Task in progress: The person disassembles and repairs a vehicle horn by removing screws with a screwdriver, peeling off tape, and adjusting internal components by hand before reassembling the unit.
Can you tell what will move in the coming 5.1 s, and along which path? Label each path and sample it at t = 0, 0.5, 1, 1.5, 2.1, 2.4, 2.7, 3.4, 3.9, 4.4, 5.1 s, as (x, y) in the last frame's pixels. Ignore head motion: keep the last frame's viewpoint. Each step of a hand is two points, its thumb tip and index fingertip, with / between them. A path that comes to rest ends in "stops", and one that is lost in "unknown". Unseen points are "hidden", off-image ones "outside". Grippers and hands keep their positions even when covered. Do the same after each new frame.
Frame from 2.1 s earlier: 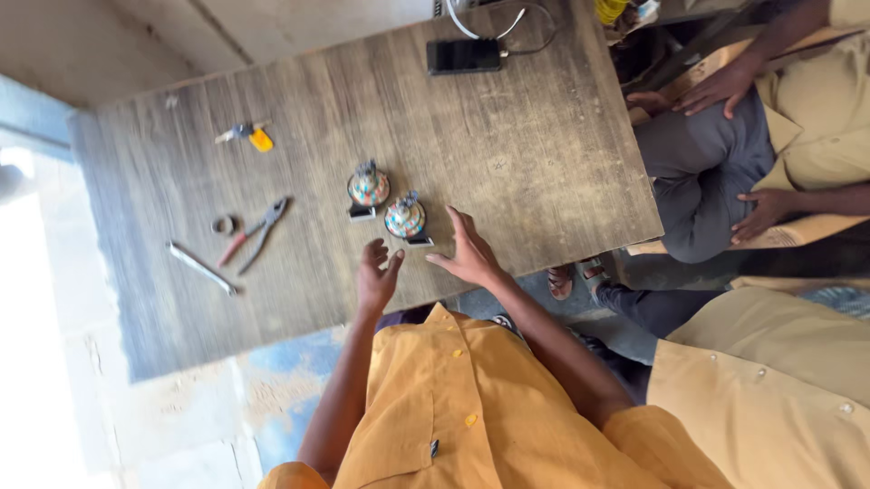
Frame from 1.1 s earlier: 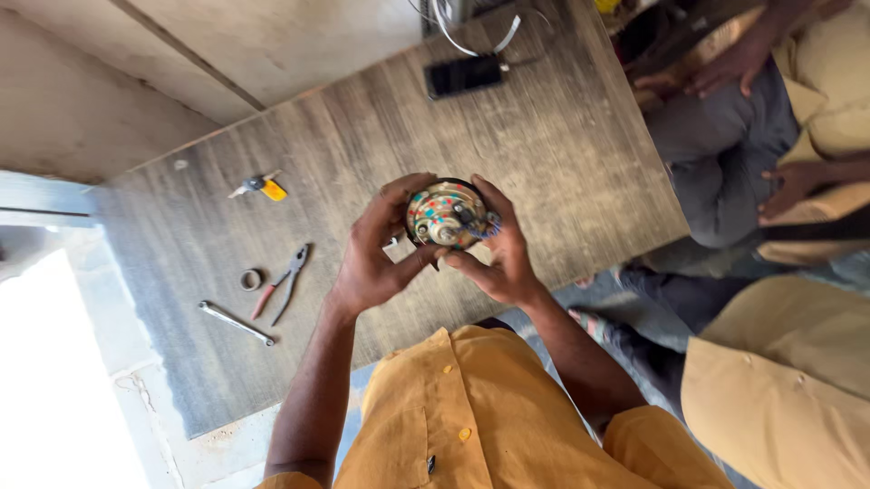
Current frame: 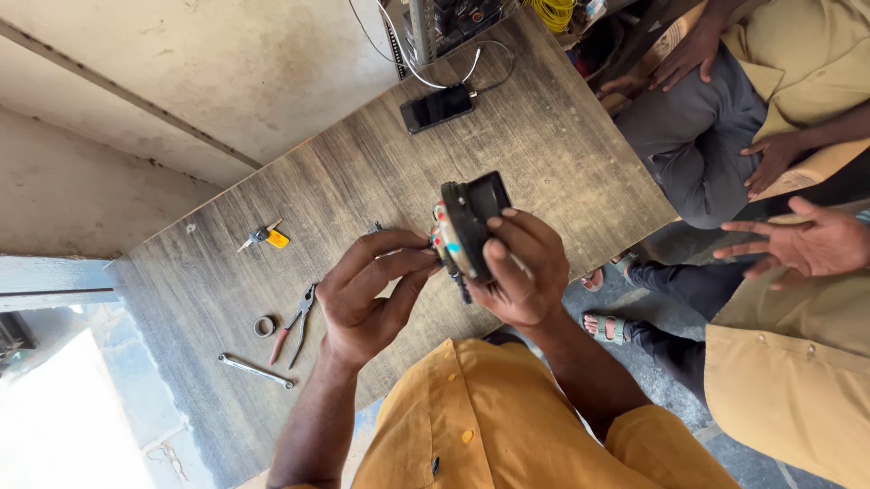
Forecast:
multicolored and black vehicle horn: (469, 228) (488, 243) (519, 243) (456, 218) (518, 232) stops
left hand: (434, 268)/(429, 255) (367, 290)/(356, 271) (329, 268)/(305, 251) (324, 262)/(296, 236) (336, 130)/(313, 112) (360, 143)/(339, 128) (377, 147)/(358, 134) (326, 70)/(306, 60) (327, 97)/(307, 93) (335, 98)/(315, 96) (347, 118)/(329, 117)
right hand: (456, 260)/(495, 246) (478, 258)/(501, 261) (500, 250)/(556, 233) (453, 226)/(462, 218) (503, 251)/(540, 253) (405, 250)/(438, 242) (403, 252)/(437, 250) (525, 140)/(508, 117) (384, 186)/(411, 178) (374, 211)/(404, 204) (385, 208)/(413, 201)

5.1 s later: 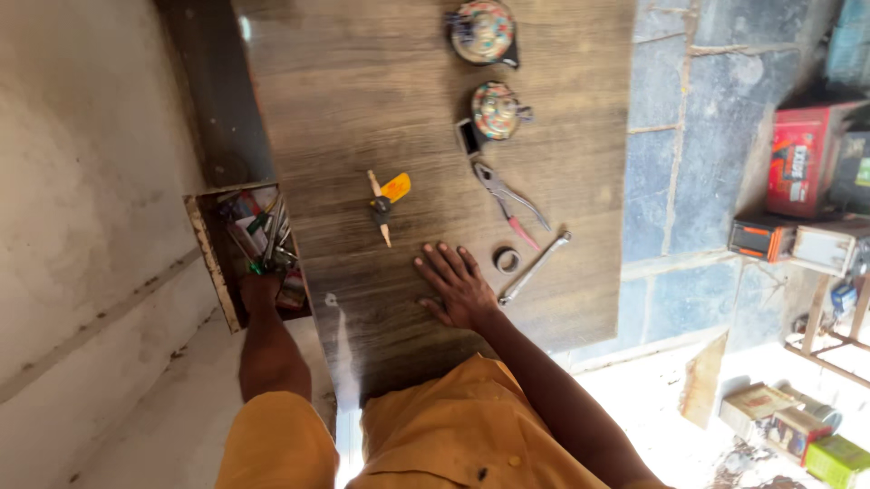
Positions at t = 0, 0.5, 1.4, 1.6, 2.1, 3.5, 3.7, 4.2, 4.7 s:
multicolored and black vehicle horn: (493, 113) (493, 113) (492, 144) (474, 193) (504, 236) (519, 273) (507, 264) (472, 260) (462, 263)
green-handled screwdriver: hidden (305, 186) (588, 266) (559, 285) (577, 335) (579, 338) (570, 320) (541, 317) (527, 317)
left hand: (260, 264)/(257, 285) (352, 225)/(324, 229) (507, 174)/(507, 128) (500, 218)/(480, 179) (528, 264)/(518, 234) (541, 295)/(533, 281) (527, 285)/(516, 273) (491, 280)/(476, 269) (479, 278)/(461, 269)
right hand: (420, 298)/(417, 256) (466, 274)/(459, 238) (589, 286)/(594, 257) (567, 309)/(563, 278) (584, 351)/(577, 320) (593, 359)/(579, 329) (575, 348)/(571, 327) (553, 336)/(551, 317) (539, 329)/(536, 311)

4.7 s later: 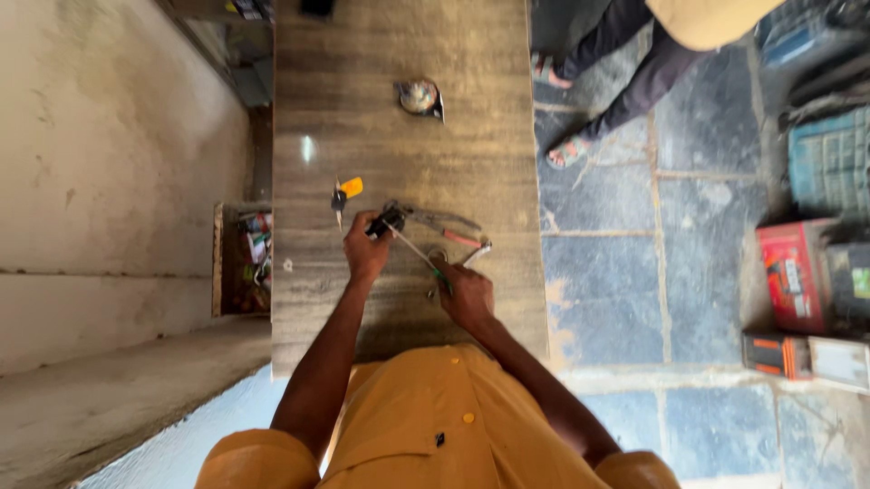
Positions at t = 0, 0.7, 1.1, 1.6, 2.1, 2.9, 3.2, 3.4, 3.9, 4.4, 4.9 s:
multicolored and black vehicle horn: (386, 221) (390, 195) (393, 195) (390, 202) (395, 210) (388, 214) (386, 213) (385, 213) (383, 215) (385, 202) (384, 200)
green-handled screwdriver: (428, 262) (427, 239) (431, 235) (434, 224) (433, 229) (422, 238) (420, 237) (414, 239) (407, 243) (415, 255) (414, 254)
left hand: (393, 228)/(376, 213) (396, 206)/(382, 188) (399, 204)/(386, 188) (395, 207)/(378, 191) (402, 214)/(391, 201) (396, 226)/(376, 197) (385, 224)/(384, 184) (394, 223)/(385, 192) (392, 222)/(384, 203) (393, 207)/(384, 190) (391, 199)/(384, 180)
right hand: (441, 278)/(436, 257) (434, 254)/(431, 245) (436, 249)/(432, 234) (455, 233)/(455, 221) (449, 249)/(446, 232) (432, 254)/(428, 238) (435, 255)/(433, 236) (429, 254)/(427, 238) (418, 265)/(418, 247) (425, 267)/(419, 257) (420, 249)/(421, 221)

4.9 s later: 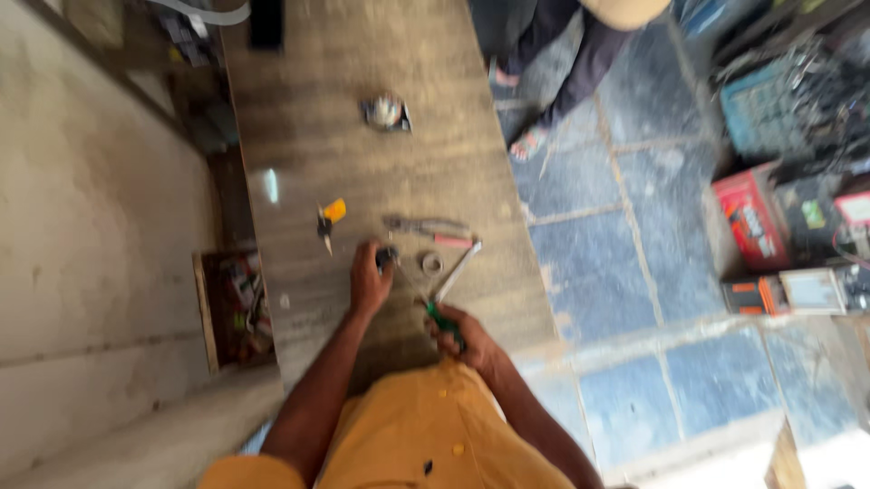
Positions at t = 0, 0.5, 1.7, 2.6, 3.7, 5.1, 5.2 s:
green-handled screwdriver: (428, 304) (428, 278) (419, 272) (437, 277) (433, 298) stops
left hand: (393, 255)/(382, 239) (391, 255)/(377, 241) (392, 260)/(377, 241) (385, 269)/(363, 246) (394, 257)/(377, 244) (401, 249)/(389, 236) (401, 250)/(390, 237)
right hand: (432, 298)/(428, 270) (447, 305)/(436, 280) (428, 293)/(435, 268) (444, 299)/(452, 281) (459, 306)/(443, 321) (444, 316)/(430, 308) (437, 316)/(432, 304)

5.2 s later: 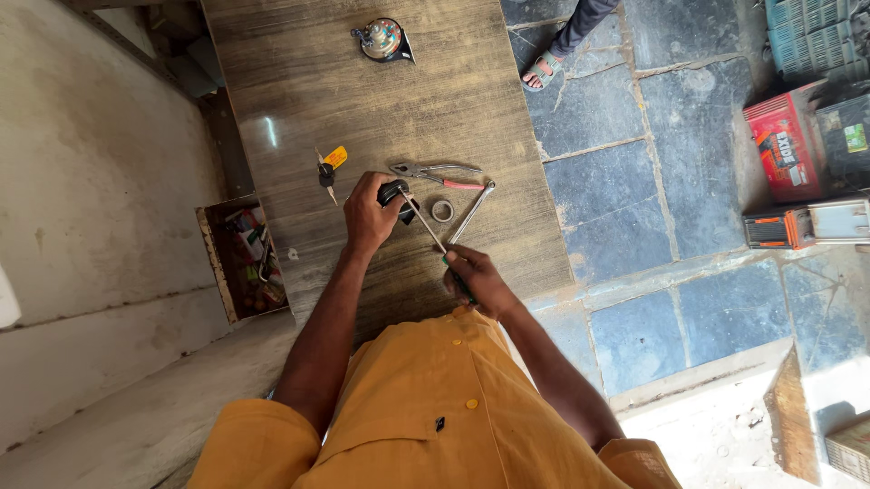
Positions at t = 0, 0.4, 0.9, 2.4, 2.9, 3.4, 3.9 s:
multicolored and black vehicle horn: (396, 197) (394, 207) (396, 215) (396, 211) (394, 215) (378, 203) (392, 204)
green-handled screwdriver: (440, 247) (436, 252) (433, 220) (427, 208) (426, 222) (441, 231) (437, 232)
left hand: (405, 193)/(393, 179) (405, 202)/(388, 190) (402, 206)/(386, 194) (398, 202)/(386, 190) (396, 200)/(379, 189) (395, 211)/(360, 178) (408, 212)/(386, 191)
right hand: (446, 261)/(440, 249) (445, 260)/(443, 242) (443, 227)/(450, 220) (428, 224)/(435, 206) (435, 238)/(432, 218) (451, 247)/(451, 230) (447, 246)/(450, 232)

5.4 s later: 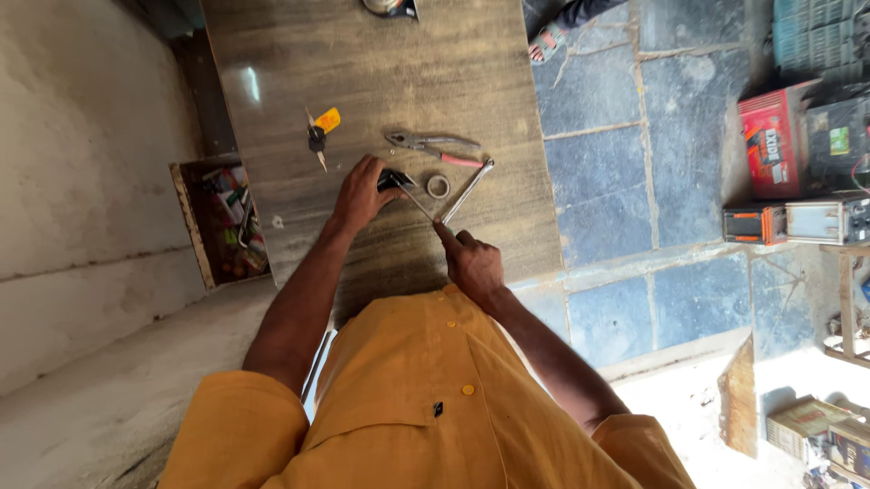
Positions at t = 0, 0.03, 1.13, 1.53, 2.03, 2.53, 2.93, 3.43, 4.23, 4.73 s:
green-handled screwdriver: (434, 220) (432, 220) (433, 235) (436, 230) (438, 229) (437, 235) (442, 237) (439, 232) (432, 221) (430, 224)

